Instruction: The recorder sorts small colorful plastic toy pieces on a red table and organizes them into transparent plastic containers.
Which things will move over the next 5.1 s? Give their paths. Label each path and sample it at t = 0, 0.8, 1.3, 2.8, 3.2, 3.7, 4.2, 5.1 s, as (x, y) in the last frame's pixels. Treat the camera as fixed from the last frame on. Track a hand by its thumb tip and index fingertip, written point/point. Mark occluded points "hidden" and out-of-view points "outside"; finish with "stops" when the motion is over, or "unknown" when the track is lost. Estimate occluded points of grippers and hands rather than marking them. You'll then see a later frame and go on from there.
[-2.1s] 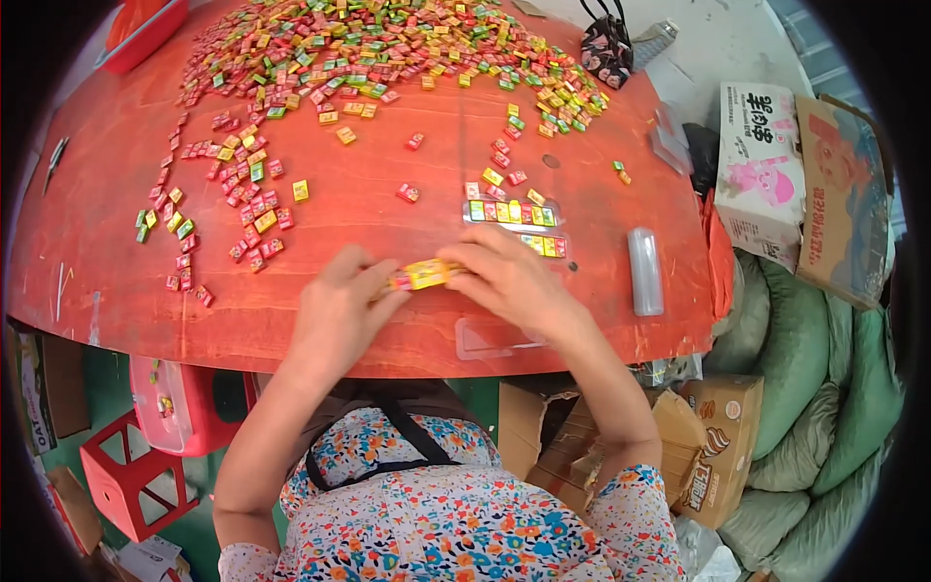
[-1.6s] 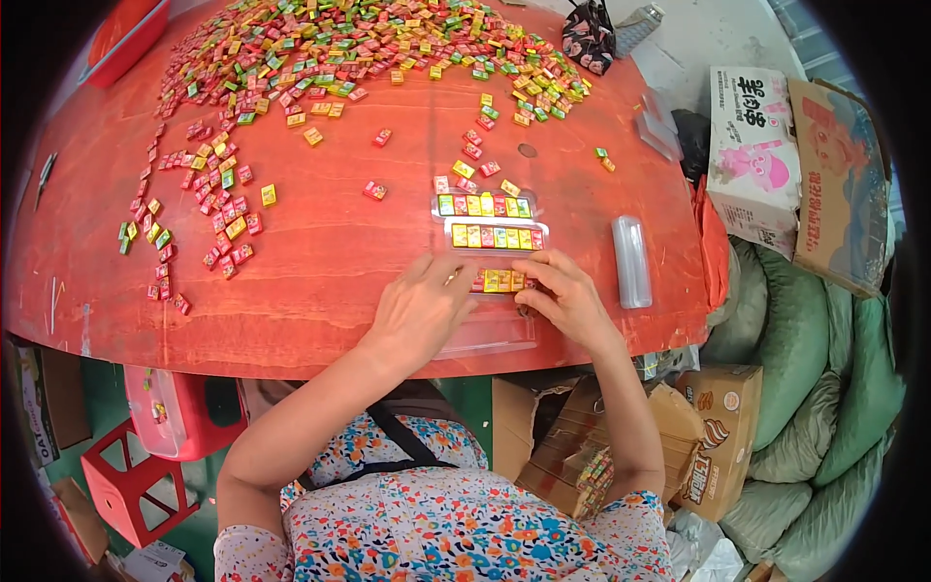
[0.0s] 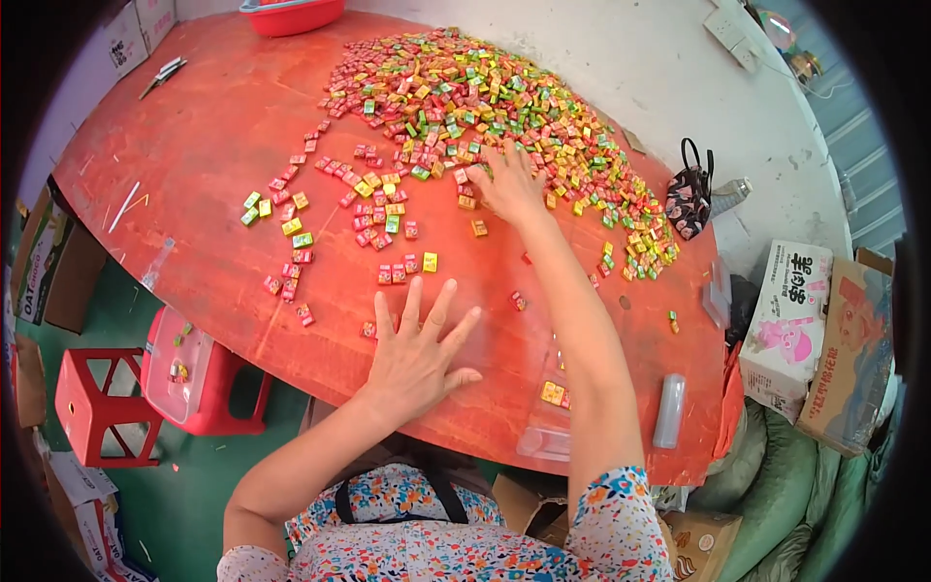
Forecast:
left hand: (473, 378)/(475, 311) (383, 331)/(394, 294) (429, 364)/(433, 345) (417, 344)/(423, 328) (410, 374)/(421, 352) (417, 387)/(427, 367) (424, 395)/(430, 360) (428, 396)/(429, 358)
right hand: (466, 171)/(481, 146) (499, 338)/(490, 300) (479, 360)/(473, 346) (490, 343)/(489, 321) (491, 378)/(495, 349) (509, 382)/(514, 352) (501, 380)/(504, 358) (527, 377)/(520, 352)

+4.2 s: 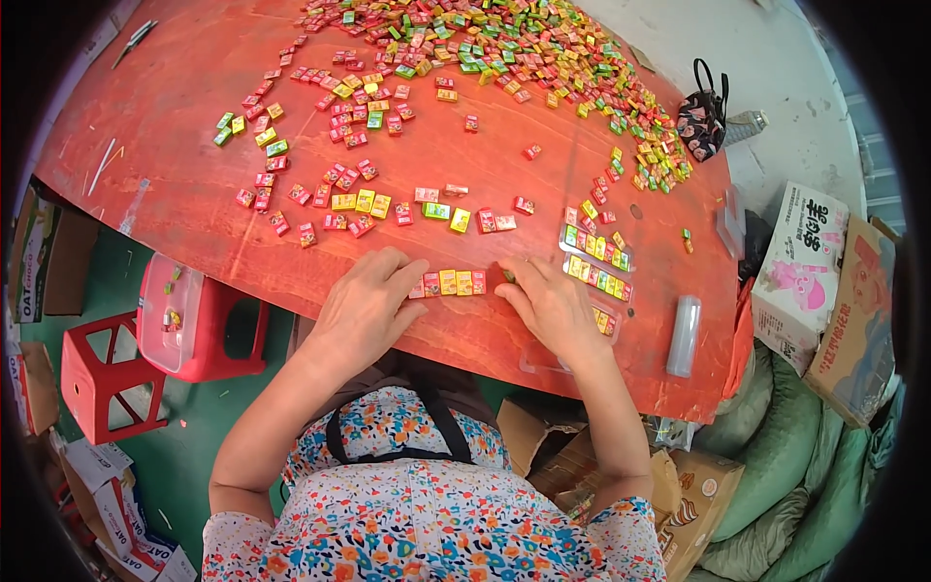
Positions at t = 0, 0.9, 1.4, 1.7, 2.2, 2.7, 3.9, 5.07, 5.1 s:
row of red, yellow and green toy pieces: (448, 282) (461, 283) (466, 280) (497, 288) (563, 351) (556, 357) (573, 314) (586, 275) (583, 274)
clear plastic tray: (561, 358) (561, 358) (561, 358) (561, 358) (561, 358) (561, 358) (579, 316) (591, 277) (589, 275)
clear plastic tray: (602, 323) (602, 323) (602, 323) (602, 323) (602, 323) (602, 323) (596, 327) (605, 286) (603, 284)
left hand: (416, 308)/(420, 266) (420, 309)/(419, 264) (431, 306)/(431, 265) (467, 302)/(467, 274) (547, 358)/(547, 342) (520, 408)/(558, 344) (548, 301)/(537, 280) (571, 256)/(554, 233) (571, 259)/(553, 237)
right hand: (501, 291)/(505, 266) (531, 288)/(522, 258) (498, 296)/(500, 257) (519, 304)/(518, 274) (581, 368)/(587, 343) (563, 392)/(590, 348) (606, 327)/(614, 311) (625, 279)/(629, 275) (623, 278)/(622, 275)

